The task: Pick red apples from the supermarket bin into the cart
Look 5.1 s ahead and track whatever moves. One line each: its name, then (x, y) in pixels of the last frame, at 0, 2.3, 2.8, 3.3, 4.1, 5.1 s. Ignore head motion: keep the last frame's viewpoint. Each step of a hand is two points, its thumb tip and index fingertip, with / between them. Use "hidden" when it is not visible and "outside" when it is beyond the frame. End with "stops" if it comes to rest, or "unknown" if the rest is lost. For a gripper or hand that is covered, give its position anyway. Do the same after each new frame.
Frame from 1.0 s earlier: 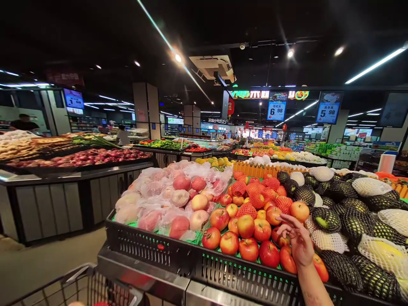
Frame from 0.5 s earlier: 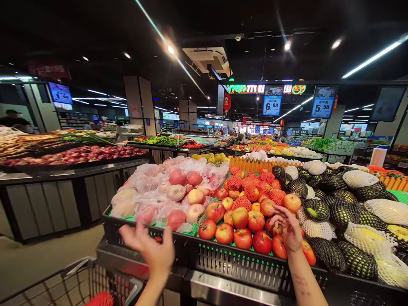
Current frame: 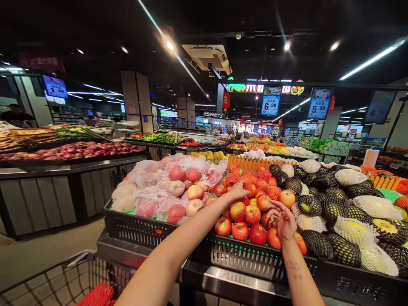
red-yellow apple: (250, 190) (273, 214) (270, 215) (253, 202) hidden (219, 191)
red foam fruit net: (250, 190) (282, 210) (280, 207) (273, 209) (268, 208) (263, 212)
left hand: (247, 191)/(245, 184) (276, 231)/(273, 204) (269, 232)/(272, 204) (260, 214)/(252, 192) unknown
right hand: (285, 208)/(271, 204) (285, 207)/(273, 205) (281, 205)/(274, 201) (279, 202)/(273, 203) (275, 202)/(269, 204) (266, 204)/(265, 214)

